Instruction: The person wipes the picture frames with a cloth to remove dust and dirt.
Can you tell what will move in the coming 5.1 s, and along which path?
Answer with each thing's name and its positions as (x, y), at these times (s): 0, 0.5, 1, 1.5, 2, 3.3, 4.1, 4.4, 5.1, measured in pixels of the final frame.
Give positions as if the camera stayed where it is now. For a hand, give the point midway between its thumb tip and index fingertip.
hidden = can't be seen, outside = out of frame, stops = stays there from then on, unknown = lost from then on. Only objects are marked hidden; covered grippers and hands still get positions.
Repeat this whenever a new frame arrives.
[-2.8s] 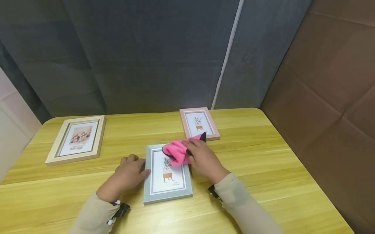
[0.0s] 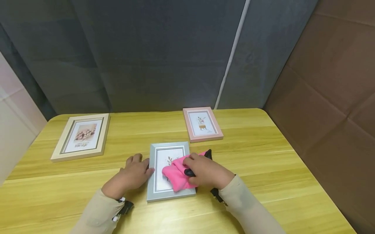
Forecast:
pink and black cleaning cloth: (182, 172) (181, 161) (182, 172) (181, 158) (182, 176) (172, 137) (179, 146) (159, 153) (168, 149)
left hand: (144, 165) (144, 164) (144, 164) (144, 164) (145, 164) (145, 176) (148, 179) stops
right hand: (177, 171) (175, 160) (178, 171) (175, 158) (179, 176) (167, 137) (172, 146) (156, 152) (164, 148)

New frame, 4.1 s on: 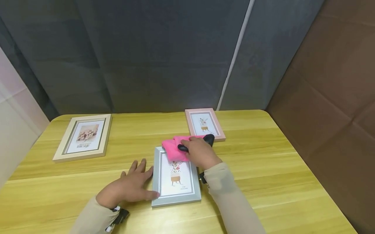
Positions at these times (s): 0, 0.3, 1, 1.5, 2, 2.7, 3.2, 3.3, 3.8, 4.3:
pink and black cleaning cloth: (180, 148) (161, 154) (170, 150) (165, 152) (178, 146) (186, 143) (167, 151) (176, 148) (176, 147) (164, 153)
right hand: (174, 148) (158, 153) (165, 150) (162, 153) (172, 148) (180, 144) (165, 150) (172, 148) (172, 148) (163, 152)

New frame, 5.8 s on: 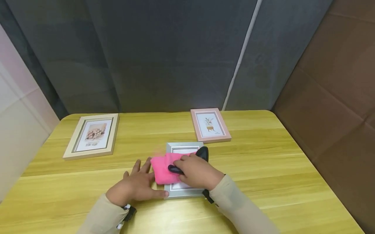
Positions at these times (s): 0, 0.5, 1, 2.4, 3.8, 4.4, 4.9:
pink and black cleaning cloth: (171, 167) (171, 162) (169, 170) (170, 163) (170, 168) (172, 156) (171, 175)
right hand: (169, 170) (169, 163) (168, 171) (169, 164) (169, 169) (169, 159) (173, 181)

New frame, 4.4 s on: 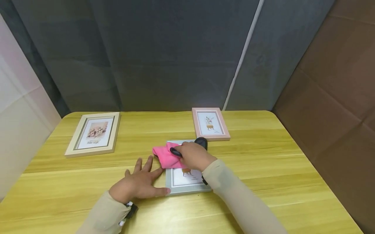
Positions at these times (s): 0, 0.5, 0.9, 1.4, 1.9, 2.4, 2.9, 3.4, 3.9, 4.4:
pink and black cleaning cloth: (173, 155) (171, 173) (174, 178) (172, 192) (182, 185) (173, 191) (191, 178) (188, 182) (173, 192) (194, 177)
left hand: (159, 177) (157, 181) (160, 178) (161, 164) (161, 165) stops
right hand: (169, 157) (174, 180) (177, 181) (169, 191) (178, 183) (172, 188) (187, 181) (186, 184) (172, 190) (191, 181)

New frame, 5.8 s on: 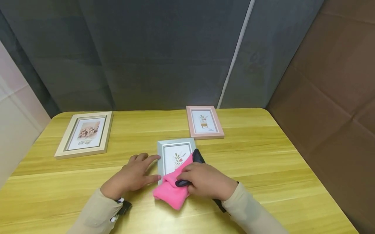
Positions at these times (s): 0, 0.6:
pink and black cleaning cloth: (177, 184) (217, 148)
right hand: (174, 183) (211, 148)

